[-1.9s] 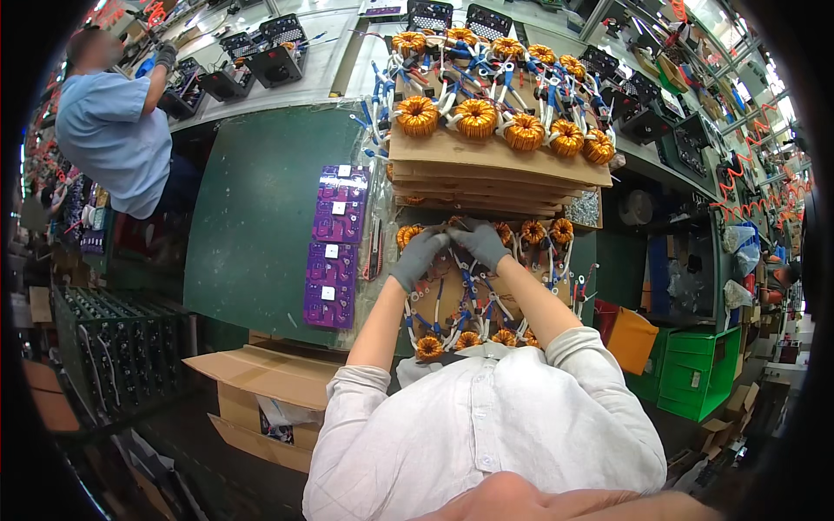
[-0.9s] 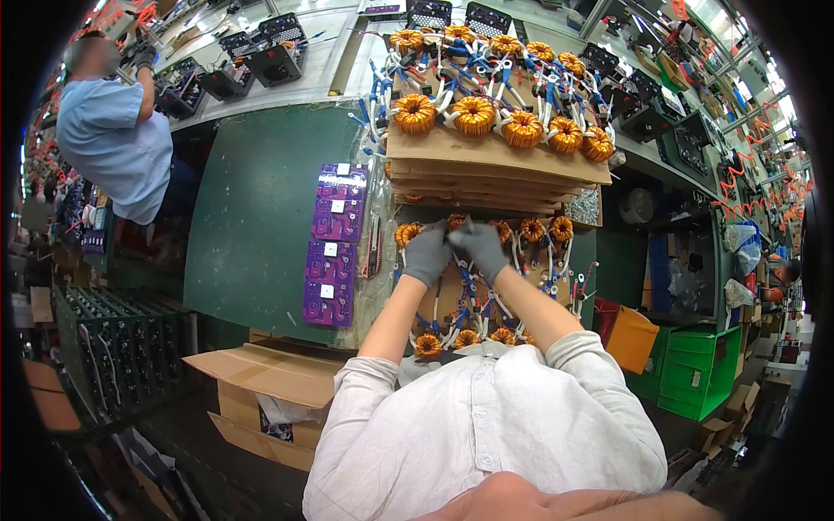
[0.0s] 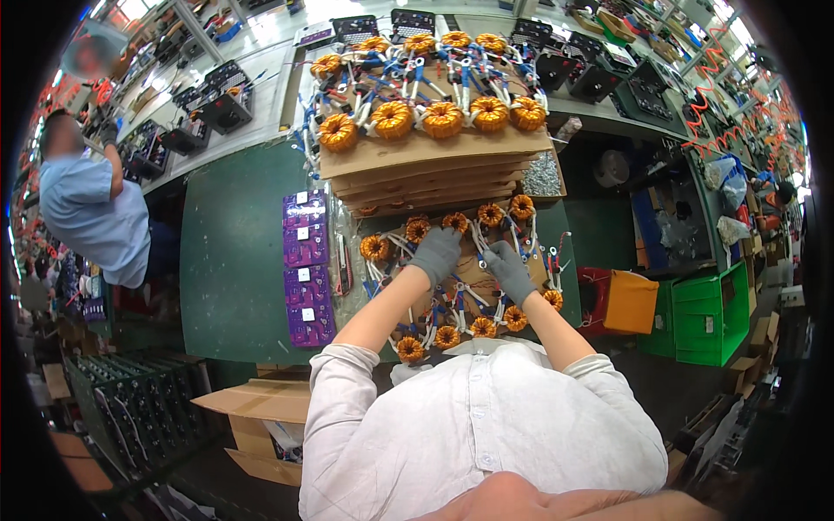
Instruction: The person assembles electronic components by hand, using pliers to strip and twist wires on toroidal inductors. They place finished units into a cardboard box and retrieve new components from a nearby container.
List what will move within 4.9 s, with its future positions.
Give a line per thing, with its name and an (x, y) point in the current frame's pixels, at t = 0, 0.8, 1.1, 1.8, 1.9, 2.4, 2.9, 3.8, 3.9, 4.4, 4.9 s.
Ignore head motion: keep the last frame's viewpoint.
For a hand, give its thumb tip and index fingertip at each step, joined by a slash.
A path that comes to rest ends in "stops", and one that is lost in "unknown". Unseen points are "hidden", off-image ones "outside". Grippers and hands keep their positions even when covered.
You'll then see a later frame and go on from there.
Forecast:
left hand: (452, 256)/(453, 253) (456, 232)/(456, 218) (450, 232)/(454, 222) (444, 235)/(446, 234) (443, 236)/(445, 234) (451, 236)/(453, 222) (442, 232)/(440, 224) (450, 237)/(445, 231) (452, 237)/(445, 232) (454, 233)/(450, 217) (465, 279)/(452, 270)
right hand: (486, 253)/(487, 252) (476, 240)/(478, 243) (469, 235)/(473, 238) (468, 234)/(470, 233) (469, 235)/(470, 234) (470, 232)/(476, 231) (454, 228)/(461, 221) (462, 223)/(464, 225) (463, 223)/(465, 226) (461, 223)/(461, 222) (526, 222)/(518, 226)

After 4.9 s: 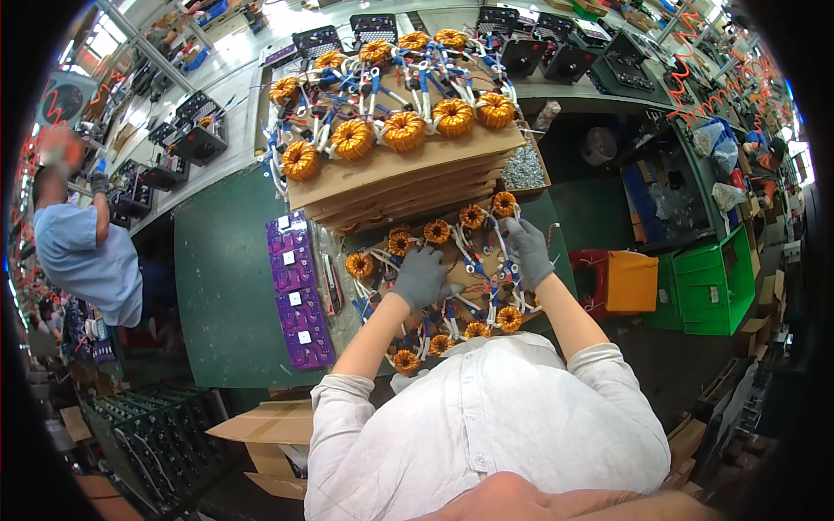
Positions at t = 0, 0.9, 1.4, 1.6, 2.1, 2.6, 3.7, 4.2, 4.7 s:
left hand: (454, 285)/(440, 277) (475, 237)/(472, 218) (471, 236)/(466, 219) (471, 236)/(467, 218) (476, 237)/(471, 220) (475, 235)/(470, 218) (469, 240)/(471, 237) (460, 229)/(459, 224) (462, 225)/(464, 221)
right hand: (509, 221)/(502, 225) (496, 238)/(498, 238) (490, 229)/(492, 227) (489, 227)/(491, 226) (478, 226)/(481, 224) (486, 225)/(487, 225) (471, 222)/(479, 218) (470, 226)/(480, 218) (477, 212)/(473, 214)

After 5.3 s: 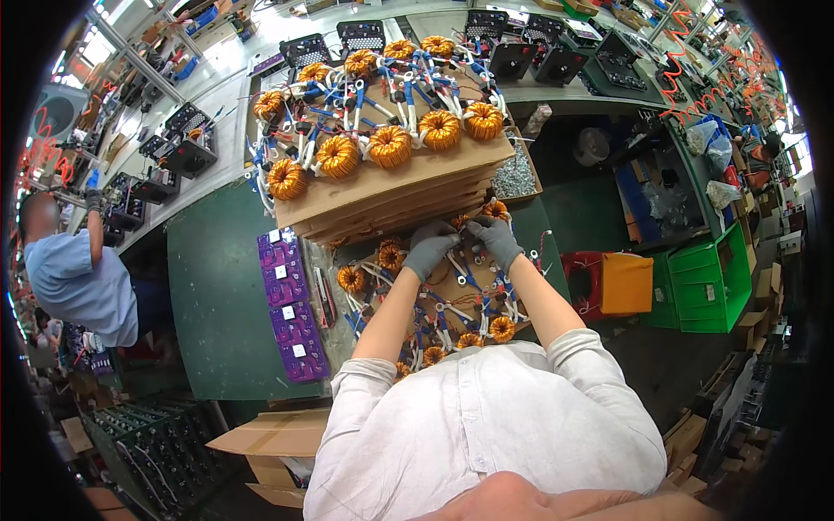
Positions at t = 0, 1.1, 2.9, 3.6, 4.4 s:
left hand: (455, 239)/(454, 236) (473, 277)/(464, 252) (320, 464)/(327, 467) (358, 353)/(358, 358) (495, 243)/(497, 237)
right hand: (467, 223)/(465, 223) (477, 234)/(477, 230) (399, 271)/(397, 270) (382, 360)/(373, 341) (534, 254)/(530, 258)

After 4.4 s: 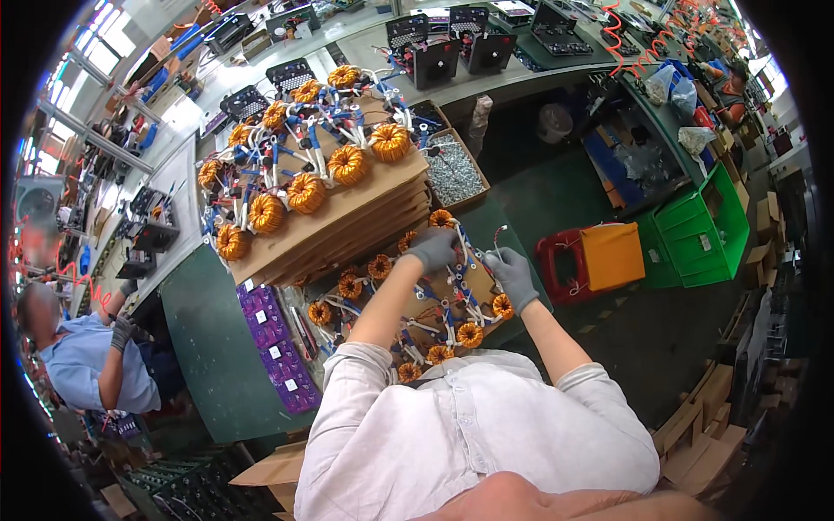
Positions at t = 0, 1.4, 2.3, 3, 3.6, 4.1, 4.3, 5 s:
cardboard sheet of toroidal inductors: (410, 302) (410, 302) (410, 302) (410, 302) (410, 302) (416, 301) (413, 301) (416, 325)
left hand: (451, 250)/(454, 244) (437, 231)/(436, 223) (442, 229)/(443, 228) (458, 246)/(458, 236) (308, 301)/(304, 305) (316, 285)/(317, 293) (303, 280)/(307, 280) (292, 286)/(294, 277)
right hand: (488, 255)/(487, 258) (445, 225)/(454, 224) (457, 216)/(456, 219) (453, 237)/(452, 237) (529, 286)/(530, 286) (512, 287)/(511, 293) (507, 288)/(505, 294) (547, 310)/(542, 315)

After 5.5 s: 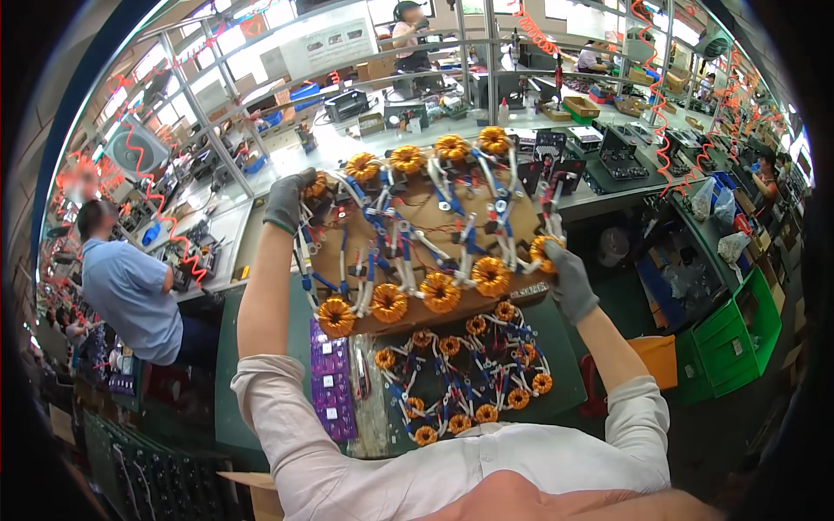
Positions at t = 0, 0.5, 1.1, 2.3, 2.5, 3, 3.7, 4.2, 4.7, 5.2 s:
cardboard sheet of toroidal inductors: (424, 234) (419, 222) (410, 217) stops
clear plastic bag of cable ties: hidden hidden hidden (316, 494) (311, 502) (317, 493) (310, 506) (313, 513) stops
bunch of white cable ties: hidden hidden hidden hidden hidden hidden (336, 491) (318, 490) (299, 497) (403, 430)
left hand: (311, 173)/(319, 177) (331, 187)/(336, 191) (258, 217)/(258, 211) outside (326, 510)/(308, 505) (329, 506)/(312, 501) (315, 515)/(305, 510) (322, 491)/(318, 485) (306, 497)/(311, 490) (433, 450)/(432, 438)
right hand: (549, 241)/(536, 250) (511, 218)/(507, 223) (530, 245)/(525, 252) (329, 490)/(334, 482) (320, 494)/(328, 484) (332, 481)/(338, 483) (346, 494)/(353, 500) (329, 500)/(336, 504) (328, 511)/(331, 504) (429, 441)/(416, 432)

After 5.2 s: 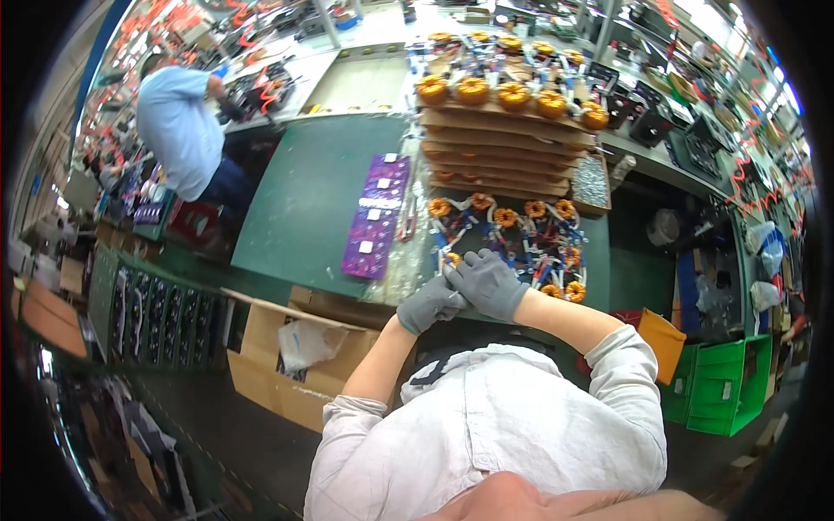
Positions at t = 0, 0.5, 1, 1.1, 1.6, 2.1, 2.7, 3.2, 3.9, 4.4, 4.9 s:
bunch of white cable ties: (443, 267) (558, 227) (543, 243) (548, 233) (569, 243) (637, 185) (658, 162) (645, 156) (618, 139) (579, 244) (592, 284)
left hand: (466, 299)/(468, 287) (497, 226)/(518, 236) (503, 241)/(523, 237) (512, 240)/(530, 236) (563, 233)/(564, 230) (597, 258)/(592, 263) (591, 272)/(584, 283) (594, 268)/(590, 280) (601, 271)/(593, 273) (557, 293)/(552, 290) (572, 281)/(552, 280)
right hand: (464, 289)/(455, 274) (549, 239)/(544, 255) (533, 241)/(524, 242) (539, 240)/(529, 245) (570, 249)/(558, 248) (640, 187)/(636, 190) (658, 163)/(657, 165) (645, 158)/(645, 161) (614, 139)/(611, 139) (576, 254)/(569, 255) (587, 284)/(588, 287)

